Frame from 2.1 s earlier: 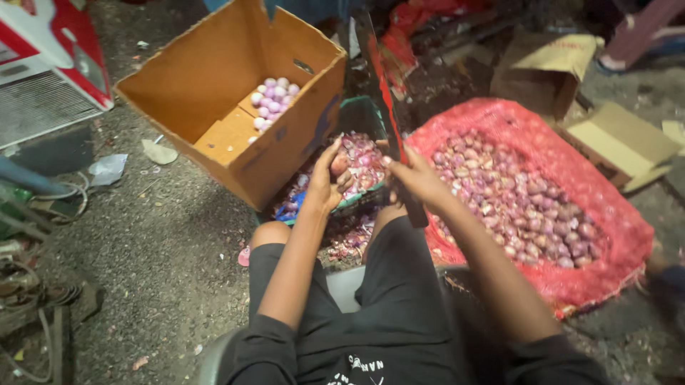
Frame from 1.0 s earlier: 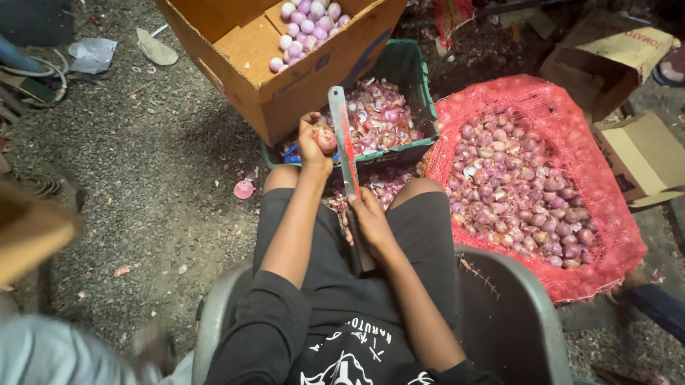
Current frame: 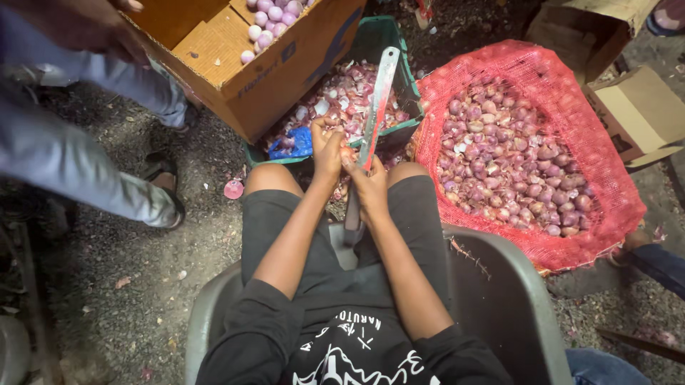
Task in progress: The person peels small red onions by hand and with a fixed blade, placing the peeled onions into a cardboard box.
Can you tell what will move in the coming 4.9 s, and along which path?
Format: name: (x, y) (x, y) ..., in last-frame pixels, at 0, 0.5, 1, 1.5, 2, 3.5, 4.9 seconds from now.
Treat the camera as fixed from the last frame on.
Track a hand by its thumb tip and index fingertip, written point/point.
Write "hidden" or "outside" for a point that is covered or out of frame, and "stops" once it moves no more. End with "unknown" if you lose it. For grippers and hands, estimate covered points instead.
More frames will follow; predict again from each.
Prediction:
long knife with red-streaked blade: (370, 139) (391, 129) (362, 134) (342, 162) (340, 166) (336, 170) (331, 165)
small red onion: (346, 156) (356, 155) (341, 149) (321, 142) (318, 134) (324, 141) (323, 151)
left hand: (341, 130)/(332, 122) (335, 130)/(329, 126) (332, 127)/(343, 134) (301, 118)/(318, 118) (299, 115)/(304, 118) (342, 126)/(331, 119) (290, 121)/(330, 123)
right hand: (347, 161)/(351, 155) (354, 160)/(362, 154) (353, 166)/(352, 151) (341, 192)/(338, 180) (336, 197)/(334, 186) (338, 204)/(333, 193) (335, 196)/(325, 186)

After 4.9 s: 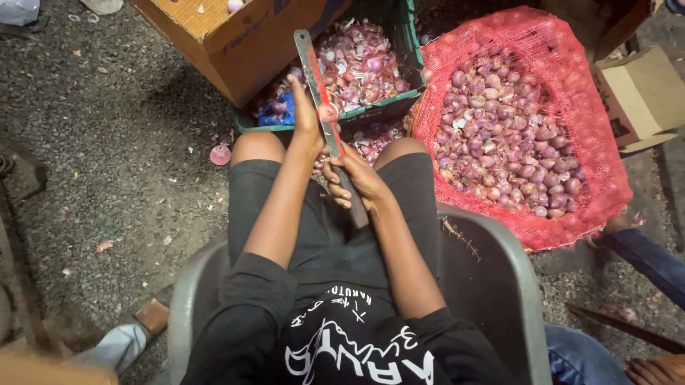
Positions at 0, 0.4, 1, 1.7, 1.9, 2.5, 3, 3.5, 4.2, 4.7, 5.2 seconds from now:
long knife with red-streaked blade: (330, 128) (333, 126) (348, 115) (371, 81) (372, 84) (394, 87) (363, 88) (351, 112) (314, 131) (296, 130) (296, 123)
small red onion: (320, 112) (324, 112) (328, 94) (335, 103) (335, 104) (300, 75) (335, 113) (303, 92) (297, 89) stops
left hand: (286, 76)/(330, 81) (311, 84)/(331, 90) (314, 69)/(324, 71) (323, 82)/(324, 79) (320, 86)/(316, 84) (318, 85)/(291, 73) (331, 92)/(339, 107) (294, 65)/(309, 78) (277, 72)/(291, 73) (265, 69)/(272, 74) (273, 71)/(265, 67)
right hand: (332, 161)/(322, 150) (341, 152)/(332, 144) (358, 134)/(346, 129) (336, 115)/(341, 108) (335, 117)/(342, 109) (356, 110)/(360, 108) (350, 120)/(357, 109) (354, 144)/(366, 121) (312, 163)/(315, 129) (309, 167)/(308, 138) (309, 163)/(309, 133)

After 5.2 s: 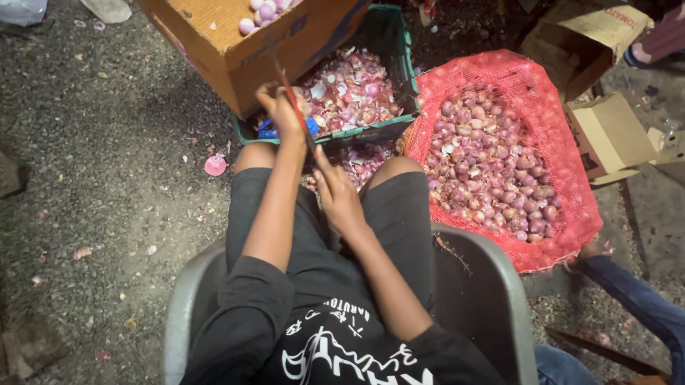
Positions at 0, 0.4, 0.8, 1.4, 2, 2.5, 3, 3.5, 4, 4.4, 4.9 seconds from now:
long knife with red-streaked blade: (308, 137) (311, 137) (331, 139) (310, 138) (316, 138) (320, 132) (327, 132) (338, 131) (316, 136) (325, 133) (371, 115)
small red onion: (300, 106) (303, 106) (292, 111) (290, 110) (308, 116) (315, 121) (322, 118) (322, 114) (313, 111) (319, 119) (318, 119)
left hand: (283, 88)/(276, 84) (295, 88)/(290, 87) (283, 95)/(275, 83) (275, 84)/(277, 84) (313, 89)/(302, 89) (324, 98)/(308, 90) (337, 99)/(319, 90) (301, 83)/(315, 91) (293, 83)/(301, 86) (306, 92)/(305, 94) (300, 89)/(310, 92)
right hand: (317, 176)/(319, 148) (321, 180)/(325, 151) (334, 173)/(335, 149) (320, 179)/(316, 157) (324, 169)/(316, 152) (328, 163)/(320, 146) (332, 159)/(322, 143) (340, 160)/(336, 142) (321, 177)/(323, 151) (325, 167)/(329, 140) (338, 148)/(351, 130)

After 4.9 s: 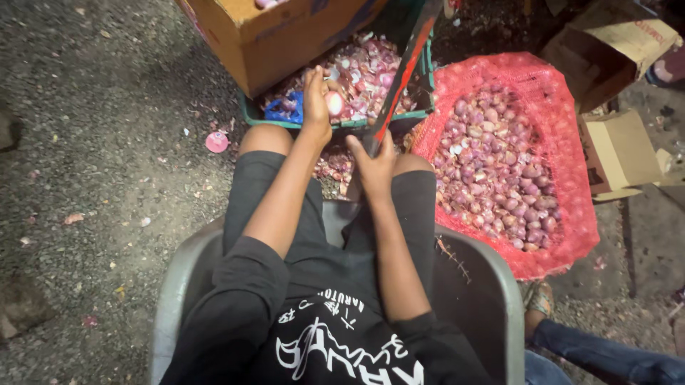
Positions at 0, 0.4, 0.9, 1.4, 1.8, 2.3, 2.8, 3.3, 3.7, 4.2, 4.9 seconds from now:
long knife with red-streaked blade: (391, 105) (413, 90) (403, 99) (333, 120) (334, 107) (389, 94) (363, 98) (398, 101) (385, 101) (364, 103) (389, 100)
small red onion: (333, 104) (365, 123) (359, 113) (320, 95) (335, 107) (344, 118) (346, 123) (348, 117) (355, 125) (351, 129) (350, 123)
left hand: (317, 70)/(327, 74) (360, 95)/(376, 101) (359, 98)/(372, 91) (300, 59)/(331, 64) (323, 79)/(342, 82) (335, 75)/(358, 93) (338, 83)/(352, 110) (335, 76)/(352, 101) (350, 87)/(353, 102) (344, 92)/(351, 108) (341, 88)/(352, 100)
right hand: (353, 137)/(368, 119) (366, 132)/(376, 119) (367, 144)/(374, 129) (333, 164)/(338, 156) (331, 153)/(336, 143) (343, 143)/(356, 135) (339, 145)/(350, 136) (347, 143)/(359, 135) (346, 146)/(360, 137) (345, 146)/(356, 139) (354, 140)/(359, 135)

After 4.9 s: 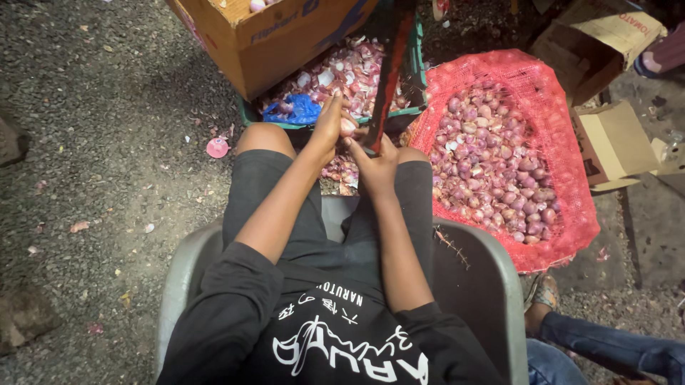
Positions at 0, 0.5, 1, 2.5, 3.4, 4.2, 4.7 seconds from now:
long knife with red-streaked blade: (383, 102) (381, 103) (372, 102) (376, 104) (392, 120) (370, 104) (387, 100)
left hand: (337, 93)/(347, 105) (333, 91)/(343, 100) (347, 95)/(351, 112) (331, 95)/(346, 112) (336, 97)/(352, 116) (342, 97)/(345, 102) (357, 106)/(356, 109)
right hand: (350, 141)/(355, 136) (348, 139)/(355, 133) (344, 141)/(354, 132) (351, 140)/(357, 134) (372, 139)/(369, 140) (349, 137)/(354, 131) (359, 138)/(366, 130)

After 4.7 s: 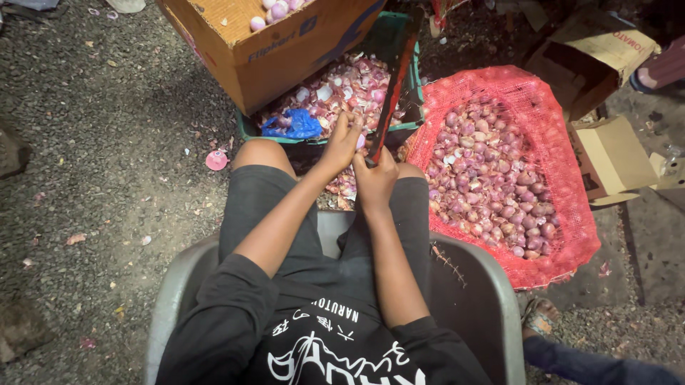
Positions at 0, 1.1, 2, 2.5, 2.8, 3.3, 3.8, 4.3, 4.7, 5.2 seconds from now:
long knife with red-streaked blade: (387, 115) (386, 116) (384, 116) (347, 130) (335, 131) (368, 127) (348, 127) (400, 126) (440, 130) (408, 129)
small red onion: (359, 140) (362, 142) (360, 141) (333, 122) (324, 121) (324, 116) (332, 121) (354, 140) (348, 141) (356, 142)
left hand: (359, 121)/(358, 123) (367, 124)/(362, 125) (365, 125)/(357, 116) (327, 104)/(323, 103) (320, 103)/(314, 98) (312, 99)/(308, 95) (324, 102)/(319, 96) (360, 120)/(352, 111) (346, 111)/(352, 116) (368, 144)/(370, 116)
right hand: (360, 152)/(367, 144) (364, 153)/(370, 145) (366, 151)/(370, 147) (348, 162)/(353, 142) (342, 165)/(347, 142) (361, 155)/(366, 140) (349, 163)/(353, 145) (359, 154)/(363, 150) (386, 153)/(385, 154) (370, 153)/(371, 148)

